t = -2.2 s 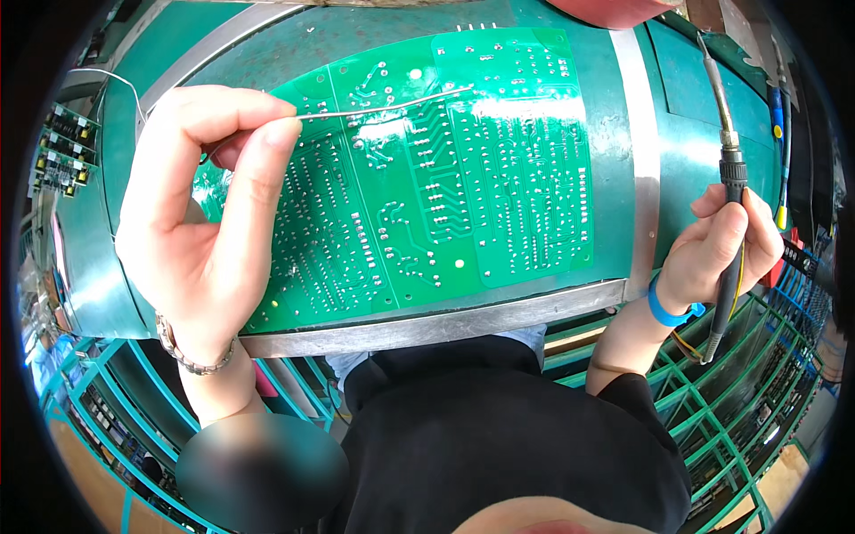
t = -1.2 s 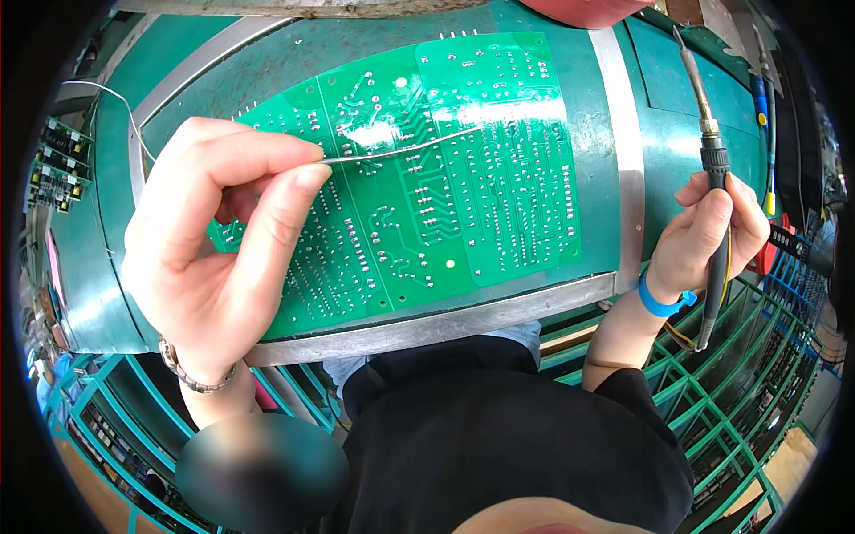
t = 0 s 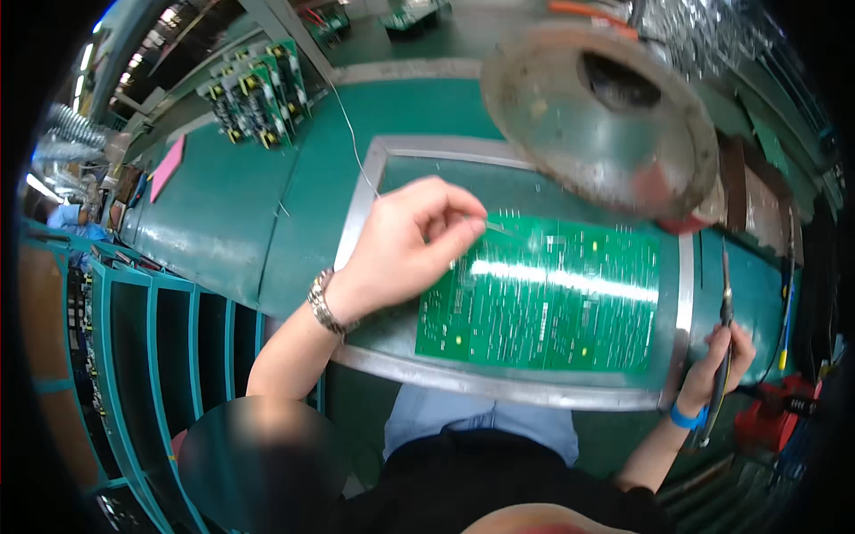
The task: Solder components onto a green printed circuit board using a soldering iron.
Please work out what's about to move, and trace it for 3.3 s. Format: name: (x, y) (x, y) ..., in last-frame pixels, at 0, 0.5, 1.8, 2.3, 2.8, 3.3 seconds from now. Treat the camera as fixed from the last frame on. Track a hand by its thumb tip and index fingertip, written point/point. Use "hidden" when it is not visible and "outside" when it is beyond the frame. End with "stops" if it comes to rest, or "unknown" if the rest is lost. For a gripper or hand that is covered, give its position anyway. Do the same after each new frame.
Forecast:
soldering iron with black handle: (725, 336) (732, 327) (735, 324) (736, 324) stops
silver solder wire: (489, 224) (494, 238) (486, 236) (482, 237) (483, 250) (484, 257)
left hand: (474, 226)/(473, 218) (476, 234)/(477, 225) (466, 231)/(472, 222) (467, 234)/(470, 223) (470, 243)/(474, 229) (470, 253)/(478, 237)

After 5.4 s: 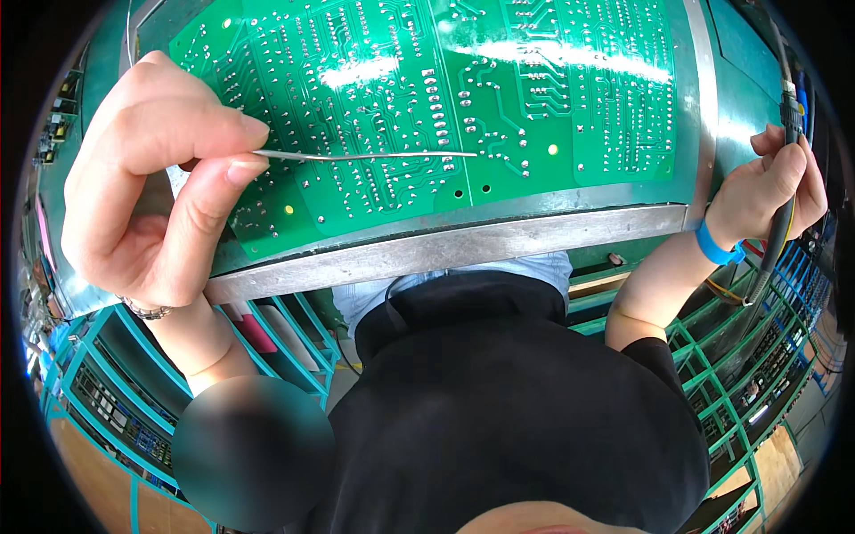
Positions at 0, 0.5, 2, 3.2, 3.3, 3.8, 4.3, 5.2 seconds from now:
silver solder wire: (283, 155) (211, 156) hidden (203, 131) (204, 130) (203, 140) (182, 133) (168, 103)
left hand: (257, 156)/(234, 122) (163, 189)/(158, 142) unknown

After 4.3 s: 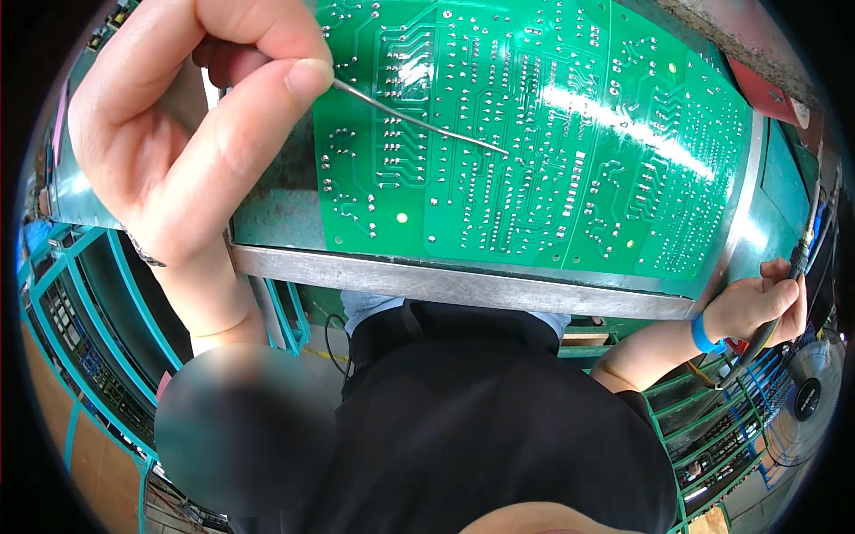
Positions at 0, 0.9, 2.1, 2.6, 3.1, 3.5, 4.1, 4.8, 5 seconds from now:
silver solder wire: (350, 89) (343, 42) (329, 18) (325, 9) outside outside outside (319, 1) (330, 11)
left hand: (288, 97)/(292, 55) (273, 51)/(277, 36) (282, 21)/(281, 5) (258, 7)/outside (248, 1)/outside outside outside outside outside

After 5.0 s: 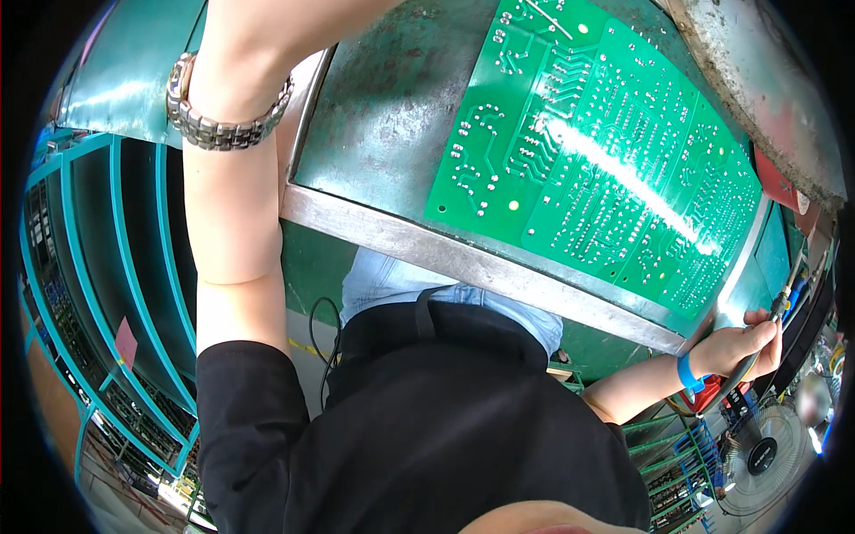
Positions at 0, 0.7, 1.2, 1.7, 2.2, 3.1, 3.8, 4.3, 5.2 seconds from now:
green printed circuit board: (623, 160) (623, 160) (623, 160) (623, 160) (623, 160) (630, 160) (632, 182) (614, 200) (595, 209)
soldering iron with black handle: (775, 316) (775, 316) (776, 318) (776, 318) (773, 327) (744, 329) (742, 341) (737, 346) (724, 347)
silver solder wire: (537, 8) (576, 35) (565, 47) (466, 40) (365, 51) outside stops
left hand: outside outside outside outside (367, 84)/(399, 40) (410, 149)/(439, 143) (415, 178)/(440, 176) (394, 167)/(416, 161) (378, 179)/(402, 178)
right hand: (773, 328)/(775, 327) (776, 325)/(776, 326) (776, 325)/(777, 327) (775, 325)/(777, 326) (773, 311)/(778, 323) (731, 320)/(740, 309) (729, 328)/(739, 324) (722, 333)/(735, 333) (714, 336)/(727, 335)

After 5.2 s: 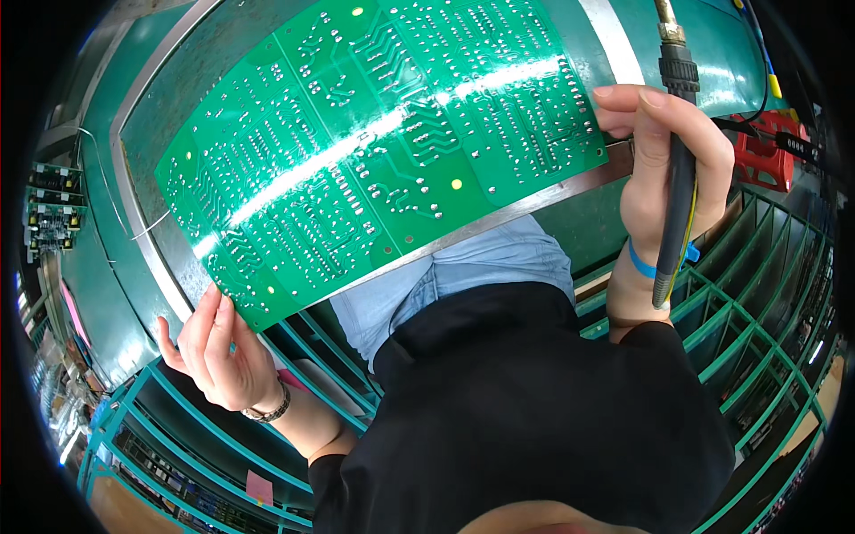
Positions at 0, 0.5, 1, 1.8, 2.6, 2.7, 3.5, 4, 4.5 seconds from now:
green printed circuit board: (354, 160) (358, 146) (358, 145) (355, 142) (350, 146) (350, 145) (380, 110) (348, 103) (309, 58)
soldering iron with black handle: (681, 113) (703, 102) (698, 93) (698, 85) (698, 83) (699, 87) hidden hidden hidden
left hand: (227, 302)/(221, 298) (222, 302)/(217, 298) (223, 300)/(217, 286) (229, 297)/(220, 288) (242, 292)/(227, 284) (241, 291)/(228, 282) (266, 275)/(259, 282) (244, 337)/(208, 362) (116, 303)/(97, 282)
right hand: (654, 114)/(666, 93) (672, 101)/(681, 82) (670, 111)/(680, 87) (673, 113)/(681, 88) (676, 109)/(686, 86) (673, 109)/(687, 87) (658, 78)/(636, 60) (736, 82)/(717, 49) (754, 53)/(755, 25)

